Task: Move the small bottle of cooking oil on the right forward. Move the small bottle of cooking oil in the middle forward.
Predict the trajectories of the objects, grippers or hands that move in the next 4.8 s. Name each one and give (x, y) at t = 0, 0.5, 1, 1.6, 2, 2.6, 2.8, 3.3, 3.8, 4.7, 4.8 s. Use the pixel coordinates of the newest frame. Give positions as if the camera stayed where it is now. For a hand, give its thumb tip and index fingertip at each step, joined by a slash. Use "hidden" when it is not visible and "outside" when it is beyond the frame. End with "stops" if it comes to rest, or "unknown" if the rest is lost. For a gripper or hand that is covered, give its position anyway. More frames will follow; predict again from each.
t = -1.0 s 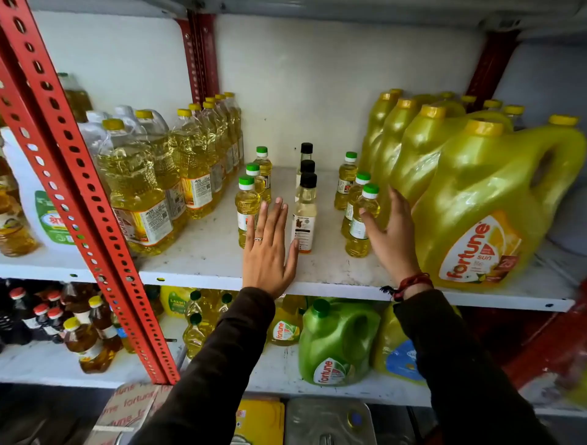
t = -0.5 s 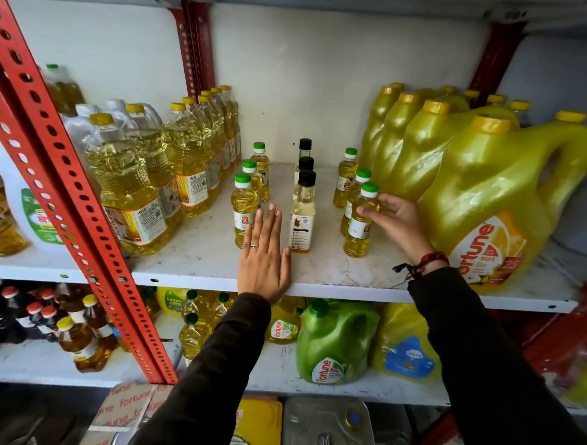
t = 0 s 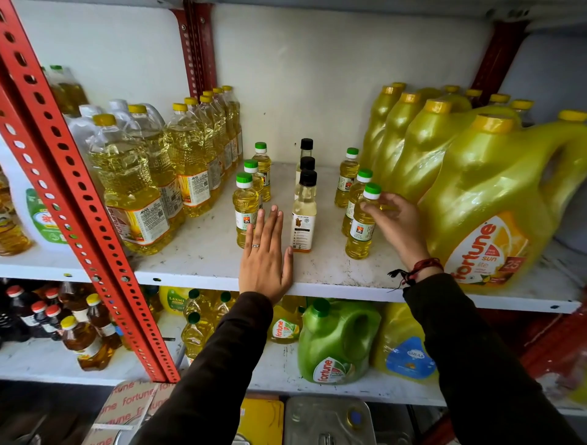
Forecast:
small oil bottle with green cap: (363, 223) (362, 223) (362, 225) (372, 245) (372, 247) (376, 239) stops
small oil bottle with black cap: (304, 215) (304, 215) (304, 215) (304, 215) (304, 215) (304, 215) (303, 214) (306, 216) (304, 217) (305, 241) (305, 241)
right hand: (360, 205)/(371, 198) (355, 208)/(375, 198) (357, 213)/(373, 201) (366, 233)/(384, 214) (363, 236)/(385, 215) (302, 200)/(329, 178) (295, 211)/(306, 196) (292, 211)/(309, 199) (292, 211)/(304, 205) (294, 232)/(308, 225) (293, 231)/(307, 224)

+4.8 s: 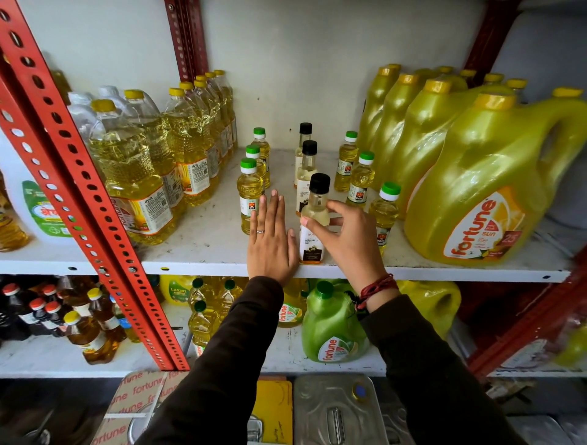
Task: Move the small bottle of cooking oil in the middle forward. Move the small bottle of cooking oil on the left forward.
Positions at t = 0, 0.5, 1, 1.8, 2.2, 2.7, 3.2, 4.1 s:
small oil bottle with green cap: (249, 195) (249, 195) (249, 195) (248, 199) (244, 200) (244, 200) (241, 212) (239, 222)
left hand: (290, 228)/(276, 197) (290, 227)/(276, 197) (255, 234)/(243, 201) (224, 232)/(211, 198) stops
right hand: (303, 214)/(315, 207) (301, 214)/(314, 207) (308, 188)/(344, 159) (234, 187)/(251, 176) (231, 180)/(250, 171) (229, 185)/(244, 178) (226, 195)/(242, 187) (217, 202)/(241, 194)

